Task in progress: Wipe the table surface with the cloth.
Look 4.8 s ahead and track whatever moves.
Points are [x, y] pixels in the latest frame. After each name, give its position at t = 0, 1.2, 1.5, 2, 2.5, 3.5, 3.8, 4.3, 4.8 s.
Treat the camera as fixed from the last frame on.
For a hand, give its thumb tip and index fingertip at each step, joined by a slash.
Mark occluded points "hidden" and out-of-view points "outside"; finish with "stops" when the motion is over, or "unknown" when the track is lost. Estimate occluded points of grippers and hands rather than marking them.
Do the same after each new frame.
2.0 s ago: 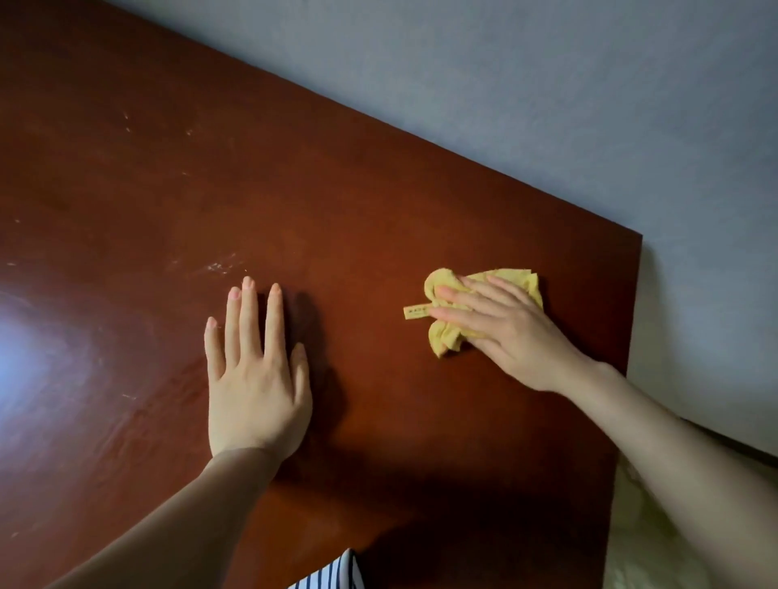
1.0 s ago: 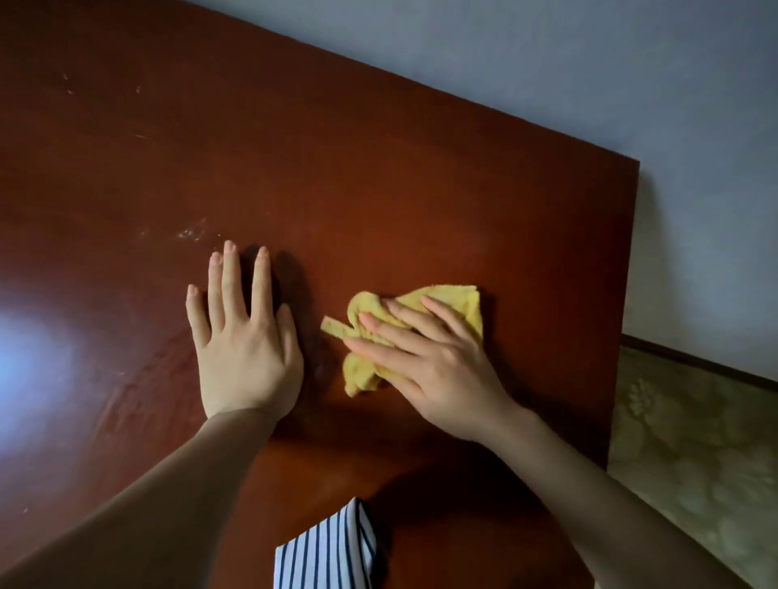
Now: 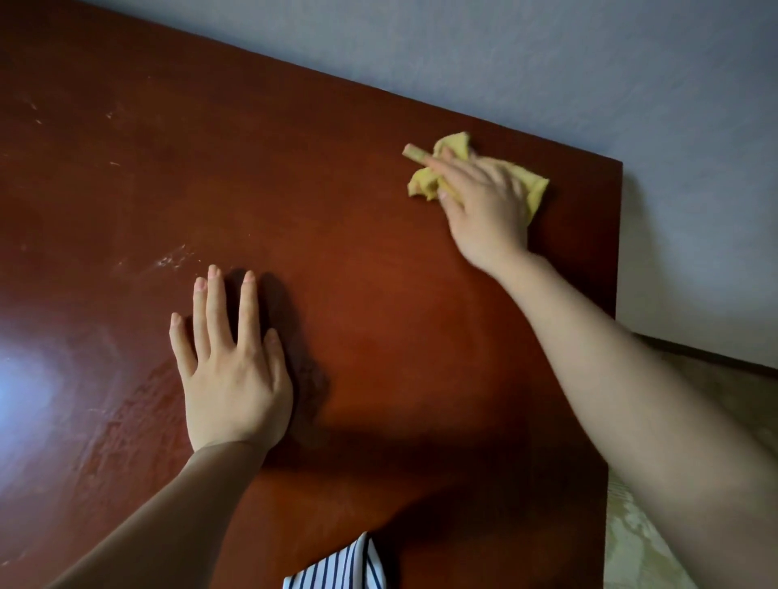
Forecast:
yellow cloth: [474, 181] [490, 152] [369, 118] [316, 258] [338, 148] [280, 308] [326, 169] [338, 145] [328, 384]
left hand: [267, 325]/[241, 275] [271, 326]/[240, 271] [271, 325]/[227, 269] [289, 324]/[223, 268] [256, 338]/[194, 272] [158, 362]/[101, 317] [162, 361]/[112, 315] [161, 359]/[120, 312] [159, 358]/[119, 314]
right hand: [442, 187]/[426, 152] [457, 156]/[450, 126] [331, 127]/[316, 98] [295, 297]/[265, 279] [321, 169]/[298, 136] [291, 344]/[238, 337] [315, 204]/[283, 167] [308, 158]/[299, 123] [346, 427]/[281, 432]

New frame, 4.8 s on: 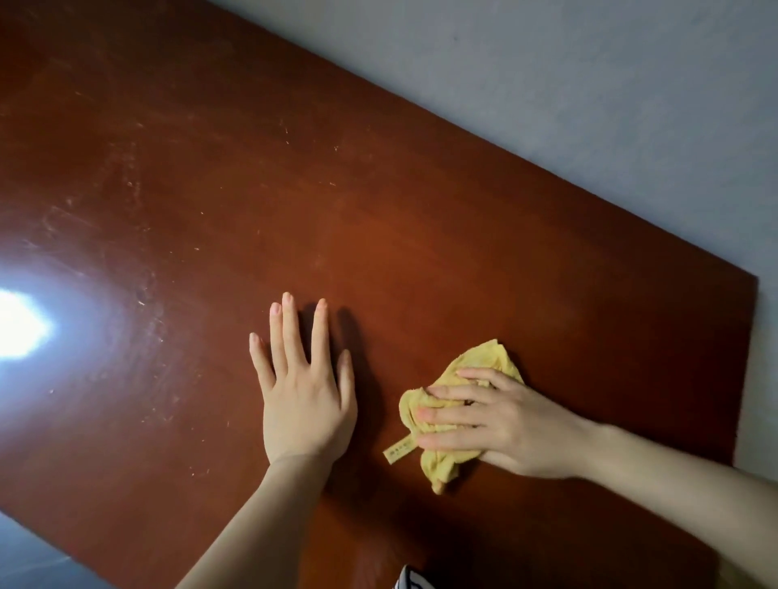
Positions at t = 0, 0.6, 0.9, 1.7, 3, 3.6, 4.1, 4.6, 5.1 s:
yellow cloth: [459, 407] [486, 171] [483, 180] [522, 304] [480, 378] [521, 245] [496, 411] outside outside
left hand: [342, 345]/[316, 301] [341, 348]/[318, 303] [342, 347]/[320, 302] [342, 346]/[318, 302] [339, 350]/[318, 307] [349, 355]/[321, 306] [384, 508]/[366, 426] outside outside/[138, 567]
right hand: [465, 450]/[415, 436] [470, 180]/[461, 152] [457, 181]/[451, 153] [508, 331]/[481, 297] [482, 407]/[444, 376] [493, 245]/[491, 217] [464, 436]/[448, 399] outside/[446, 587] outside

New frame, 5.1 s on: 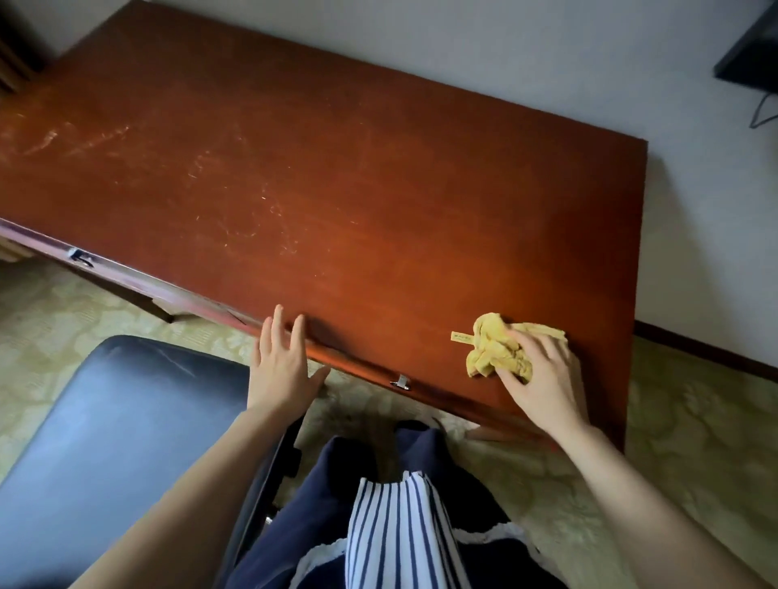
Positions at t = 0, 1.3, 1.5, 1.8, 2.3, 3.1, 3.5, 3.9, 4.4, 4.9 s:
yellow cloth: [511, 347] [338, 215] [316, 260] [349, 325] [388, 273] [269, 254] [262, 326] [300, 333] [395, 333] [418, 362]
left hand: [325, 364]/[296, 312] [275, 322]/[229, 291] [286, 325]/[229, 295] [299, 337]/[231, 294] [290, 327]/[231, 292] [256, 314]/[237, 304] [254, 312]/[263, 321] [283, 325]/[287, 316] [370, 310]/[377, 301] [370, 318]/[384, 315]
right hand: [499, 369]/[508, 333] [324, 218]/[331, 213] [306, 273]/[303, 258] [353, 350]/[331, 331] [400, 289]/[391, 274] [265, 266]/[267, 262] [279, 320]/[274, 326] [335, 329]/[340, 287] [432, 310]/[431, 320] [430, 342]/[427, 324]

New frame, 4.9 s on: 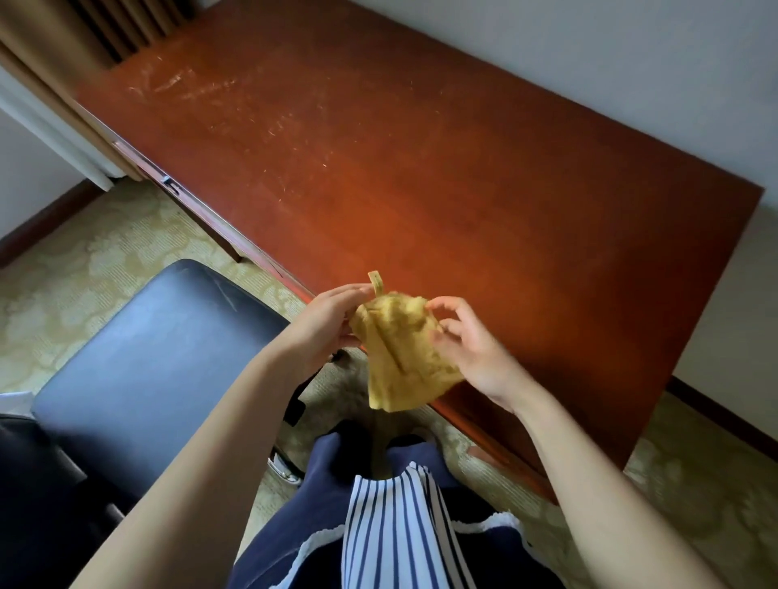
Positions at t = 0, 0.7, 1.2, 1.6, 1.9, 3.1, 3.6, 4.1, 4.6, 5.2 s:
yellow cloth: [404, 346] [465, 327] [455, 340] [490, 264] [482, 245] [616, 331] [457, 193] [347, 267] [297, 244] [236, 196]
left hand: [372, 293]/[387, 294] [369, 331]/[375, 328] [356, 345]/[362, 344] [352, 341]/[348, 326] [335, 340]/[317, 304] [401, 323]/[380, 239] [384, 291]/[363, 225] [289, 262]/[236, 203] [254, 255]/[205, 198] [221, 251]/[202, 198]
right hand: [418, 329]/[423, 313] [451, 363]/[447, 323] [446, 375]/[440, 348] [490, 282]/[489, 268] [472, 253]/[478, 246] [601, 342]/[609, 331] [456, 202]/[445, 191] [354, 288]/[336, 273] [312, 250]/[293, 251] [246, 212]/[225, 209]

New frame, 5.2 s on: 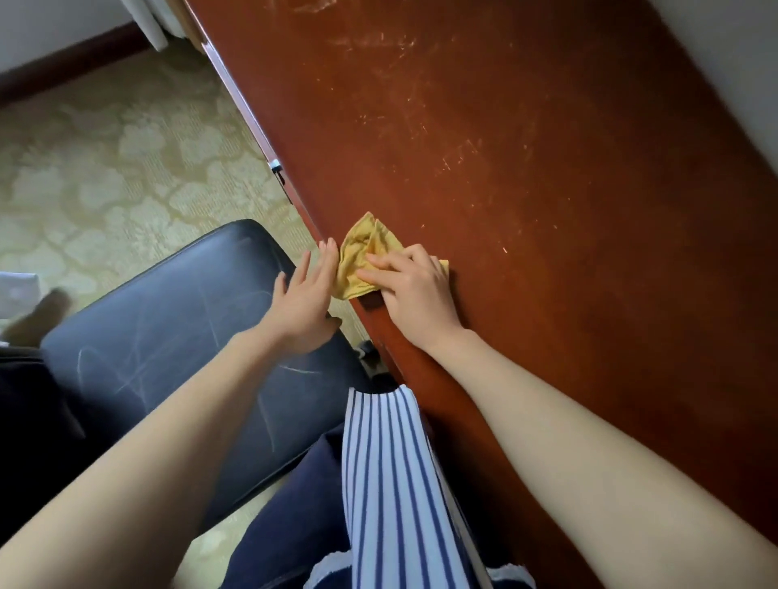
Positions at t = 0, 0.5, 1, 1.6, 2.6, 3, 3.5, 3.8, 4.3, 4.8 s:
yellow cloth: [379, 259] [441, 398] [424, 353] [412, 231] [525, 255] [558, 191] [418, 295] [414, 371] [603, 318] [708, 228]
left hand: [332, 317]/[330, 237] [379, 323]/[331, 237] [352, 314]/[332, 236] [392, 333]/[339, 246] [412, 365]/[364, 258] [410, 363]/[361, 256] [376, 352]/[364, 260] [385, 338]/[403, 272] [522, 348]/[504, 256] [511, 356]/[506, 253]
right hand: [384, 285]/[359, 273] [466, 419]/[431, 410] [447, 351]/[417, 361] [422, 253]/[402, 234] [545, 287]/[519, 264] [563, 212]/[548, 185] [424, 327]/[400, 300] [417, 400]/[395, 388] [622, 363]/[597, 327] [712, 257]/[691, 225]

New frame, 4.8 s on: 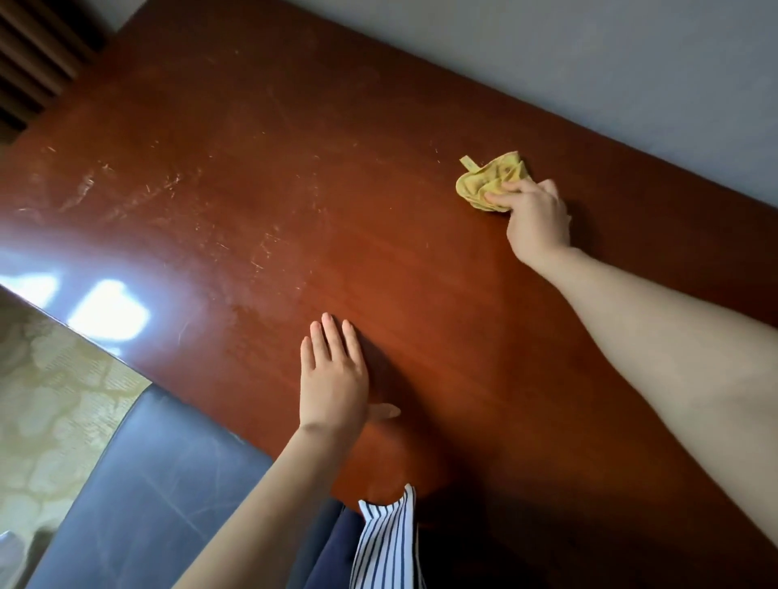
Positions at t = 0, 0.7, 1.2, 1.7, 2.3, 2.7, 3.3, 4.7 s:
yellow cloth: [502, 187] [401, 317] [479, 310] [544, 149] [471, 153] [460, 275] [603, 136] [469, 75]
left hand: [398, 400]/[341, 313] [379, 389]/[343, 321] [384, 263]/[370, 251] [381, 234]/[350, 202] [384, 232]/[352, 197] stops
right hand: [520, 209]/[490, 190] [424, 347]/[384, 329] [509, 333]/[473, 320] [563, 177]/[538, 155] [483, 183]/[457, 159] [481, 285]/[453, 281] [626, 162]/[603, 135] [485, 90]/[462, 69]

